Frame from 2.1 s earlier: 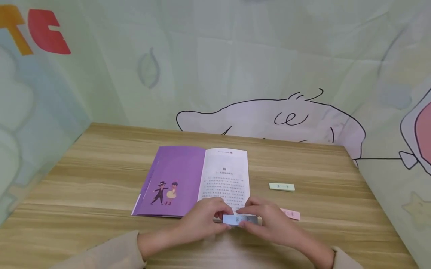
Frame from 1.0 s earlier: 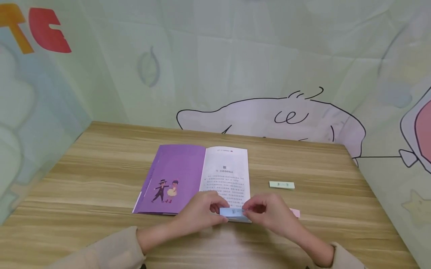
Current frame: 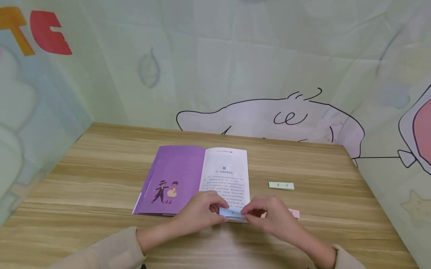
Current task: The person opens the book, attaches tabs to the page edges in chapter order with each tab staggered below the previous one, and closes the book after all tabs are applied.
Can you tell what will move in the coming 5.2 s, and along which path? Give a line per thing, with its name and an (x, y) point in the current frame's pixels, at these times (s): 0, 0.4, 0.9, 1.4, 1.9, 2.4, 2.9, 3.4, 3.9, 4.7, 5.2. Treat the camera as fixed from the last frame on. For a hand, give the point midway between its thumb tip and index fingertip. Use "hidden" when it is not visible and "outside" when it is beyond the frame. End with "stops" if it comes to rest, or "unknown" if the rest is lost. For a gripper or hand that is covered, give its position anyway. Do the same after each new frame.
blue sticky tab pad: (233, 214) (232, 214) (234, 218) (229, 231) stops
blue labeled tab: (234, 212) (233, 211) (237, 203) (247, 185) (252, 175) (253, 160) (252, 156) (252, 157) stops
left hand: (220, 213) (219, 213) (218, 219) (215, 230) (214, 233) (223, 189) (230, 164) (234, 162) (236, 165) (239, 163) (234, 160)
right hand: (233, 214) (234, 216) (241, 202) (250, 186) (252, 174) (253, 158) (253, 155) (251, 155) stops

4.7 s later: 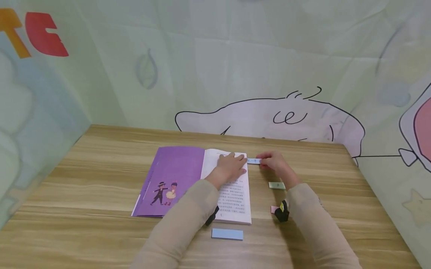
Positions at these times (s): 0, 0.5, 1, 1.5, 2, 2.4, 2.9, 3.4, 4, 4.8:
left hand: (238, 163) (233, 160) (232, 165) (226, 162) (218, 171) (217, 195) (216, 207) stops
right hand: (250, 159) (250, 159) (250, 159) (253, 157) (250, 164) (244, 179) (241, 187) stops

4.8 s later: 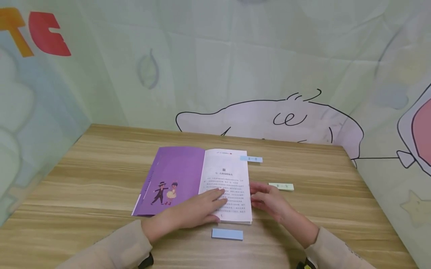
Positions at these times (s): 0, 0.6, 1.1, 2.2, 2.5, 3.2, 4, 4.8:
right hand: (242, 188) (242, 186) (239, 183) (218, 167) (213, 170) (195, 178) (188, 192) (190, 196)

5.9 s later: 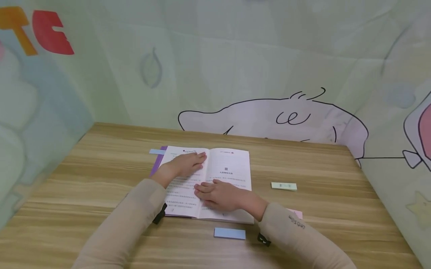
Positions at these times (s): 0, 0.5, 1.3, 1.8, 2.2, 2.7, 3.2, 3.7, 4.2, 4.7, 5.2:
green sticky tab pad: (284, 186) (284, 186) (284, 186) (284, 186) (284, 186) (284, 186) (285, 186) (286, 184) (282, 182) (274, 186) (260, 198)
green labeled tab: (284, 186) (284, 186) (284, 186) (284, 186) (284, 186) (284, 186) (285, 186) (286, 184) (282, 182) (274, 186) (260, 198)
left hand: (197, 161) (197, 161) (222, 162) (246, 171) (257, 178) (269, 183) unknown
right hand: (192, 197) (190, 219) (219, 197) (252, 181) (272, 178) (277, 183) (274, 188) (275, 186) (272, 184) (265, 187) (251, 199)

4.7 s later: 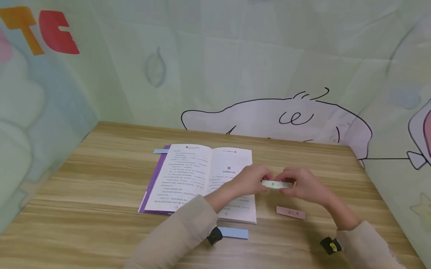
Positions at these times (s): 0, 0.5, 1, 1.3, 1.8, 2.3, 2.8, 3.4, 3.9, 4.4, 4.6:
green sticky tab pad: (277, 185) (262, 196) (251, 204) (245, 211) (240, 216) (237, 213) (237, 214) (236, 215) (235, 218) (233, 242) (232, 244)
green labeled tab: (277, 185) (262, 196) (251, 204) (244, 211) (240, 216) (237, 213) (237, 213) (236, 214) (236, 216) (242, 203) (245, 196)
left hand: (262, 185) (247, 197) (236, 205) (230, 212) (225, 217) (224, 215) (224, 215) (224, 216) (223, 218) (219, 243) (217, 247)
right hand: (267, 187) (253, 197) (242, 205) (236, 212) (229, 216) (231, 211) (233, 212) (233, 215) (236, 214) (243, 201) (245, 194)

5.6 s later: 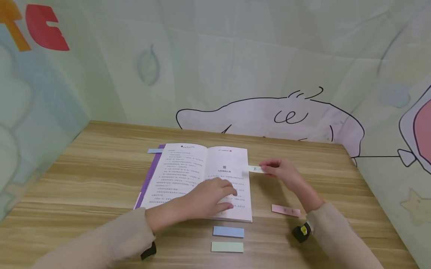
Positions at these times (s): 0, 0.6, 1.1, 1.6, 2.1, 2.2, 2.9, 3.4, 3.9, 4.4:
left hand: (227, 200) (227, 176) (234, 176) (235, 177) (239, 173) (239, 173) (234, 179) (238, 176) (235, 175) (237, 180)

